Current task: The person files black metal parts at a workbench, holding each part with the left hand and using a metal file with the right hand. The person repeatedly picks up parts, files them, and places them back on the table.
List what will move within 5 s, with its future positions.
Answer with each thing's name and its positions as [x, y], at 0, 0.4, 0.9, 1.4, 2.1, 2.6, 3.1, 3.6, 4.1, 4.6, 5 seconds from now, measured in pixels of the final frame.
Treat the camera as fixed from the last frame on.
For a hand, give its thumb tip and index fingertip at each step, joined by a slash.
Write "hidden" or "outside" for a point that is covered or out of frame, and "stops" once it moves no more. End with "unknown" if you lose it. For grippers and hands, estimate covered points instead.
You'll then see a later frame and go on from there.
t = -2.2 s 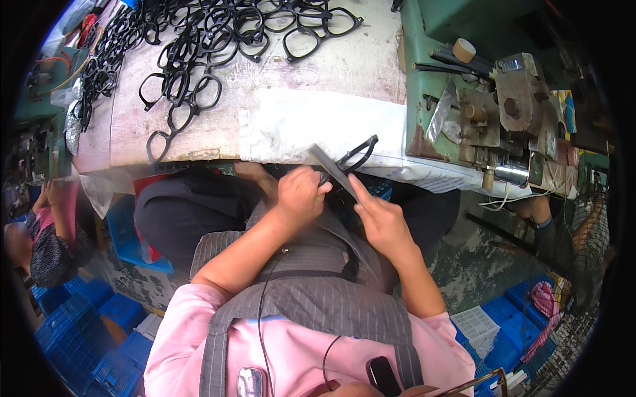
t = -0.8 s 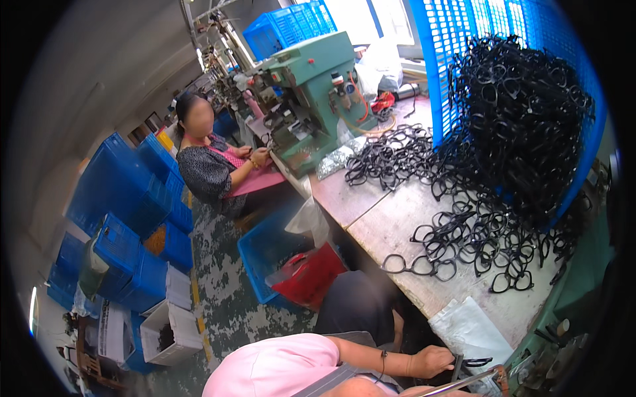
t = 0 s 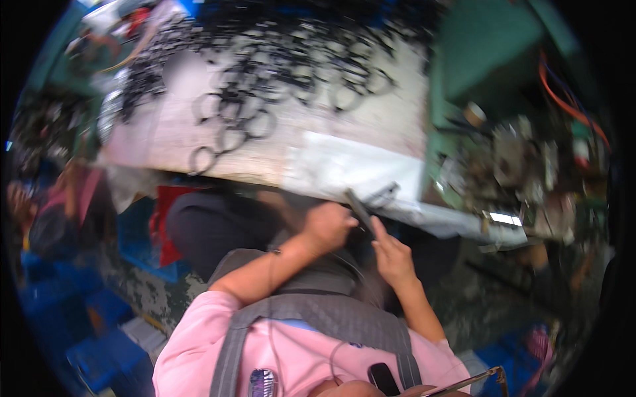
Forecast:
flat metal file: [361, 212] [351, 203] [342, 206] [347, 211] [361, 206] [388, 241] [368, 239] [386, 220] [373, 215] [363, 224] [354, 207]
black eyeglass frame: [368, 203] [363, 202] [331, 199] [347, 203] [366, 205] hidden hidden hidden hidden hidden hidden
black eyeglass frame: hidden hidden hidden hidden hidden hidden [277, 57] [337, 135] [361, 195] stops
left hand: [355, 222]/[345, 220] [355, 217]/[341, 216] [327, 212]/[326, 201] [336, 217]/[337, 216] [358, 218]/[350, 212] [361, 234]/[358, 221] [302, 64]/[291, 59] [311, 155]/[314, 157] [342, 217]/[340, 214] stops
right hand: [376, 243]/[376, 219] [368, 236]/[369, 208] [353, 242]/[359, 213] [362, 246]/[365, 222] [372, 237]/[374, 212] [390, 264]/[394, 245] [377, 263]/[379, 243] [386, 250]/[392, 226] [379, 247]/[384, 223] [377, 257]/[380, 231] [370, 246]/[372, 217]

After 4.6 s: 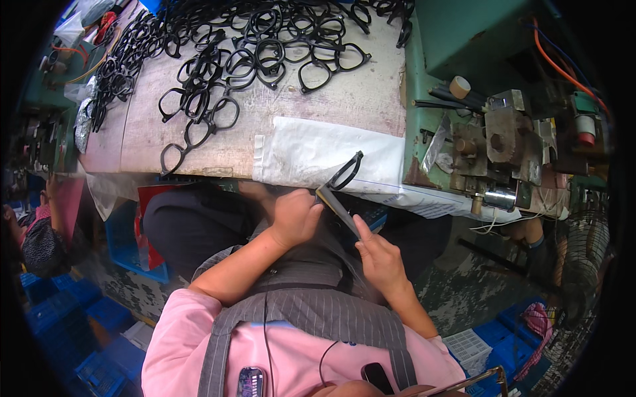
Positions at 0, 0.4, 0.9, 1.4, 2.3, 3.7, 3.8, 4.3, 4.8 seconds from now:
flat metal file: [339, 210] [328, 192] [333, 202] [329, 202] [324, 191] [329, 198] [337, 208] [331, 195] [390, 200]
right hand: [358, 244]/[358, 217] [349, 234]/[348, 202] [347, 238]/[347, 204] [344, 238]/[345, 205] [343, 233]/[344, 200] [346, 235]/[347, 204] [349, 239]/[349, 208] [354, 228]/[349, 200] [387, 242]/[388, 209]

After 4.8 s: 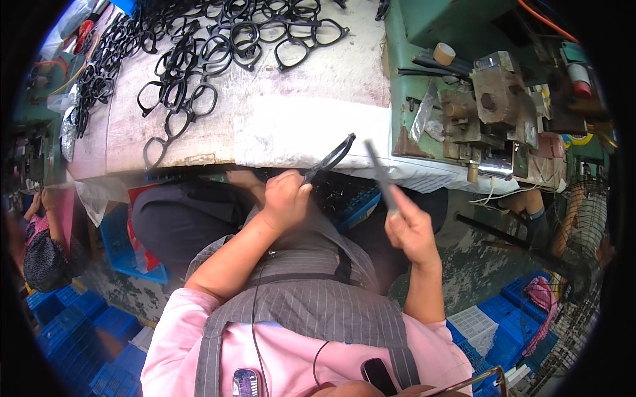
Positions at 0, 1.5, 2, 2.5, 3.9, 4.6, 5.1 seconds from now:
flat metal file: [381, 175] [331, 190] [315, 165] [313, 161] [356, 181] [333, 193] [322, 173]
right hand: [381, 218]/[380, 184] [349, 222]/[351, 199] [334, 204]/[336, 177] [332, 203]/[333, 176] [378, 211]/[351, 202] [353, 231]/[349, 200] [347, 222]/[343, 187]

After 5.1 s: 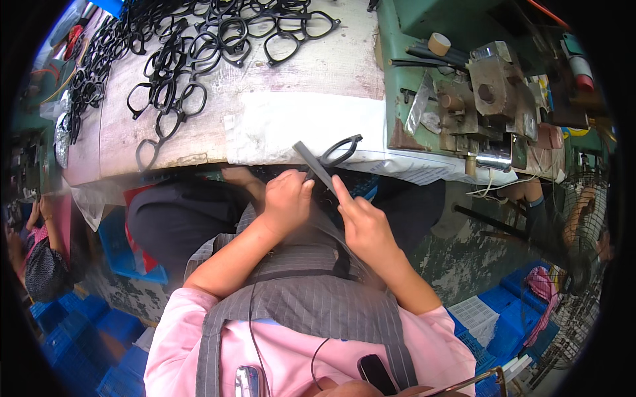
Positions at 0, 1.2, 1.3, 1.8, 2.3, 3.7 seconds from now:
flat metal file: [317, 168] [312, 160] [318, 180] [317, 179] [304, 198] [319, 203]
black eyeglass frame: [324, 163] [323, 163] [322, 165] [322, 165] [301, 181] hidden
left hand: [313, 180]/[307, 180] [312, 181]/[306, 179] [313, 181]/[307, 179] [311, 182]/[307, 179] [299, 207]/[296, 204] [275, 192]/[269, 191]
right hand: [344, 217]/[338, 182] [336, 210]/[331, 176] [337, 217]/[335, 184] [337, 217]/[334, 185] [340, 237]/[339, 207] [336, 231]/[335, 204]

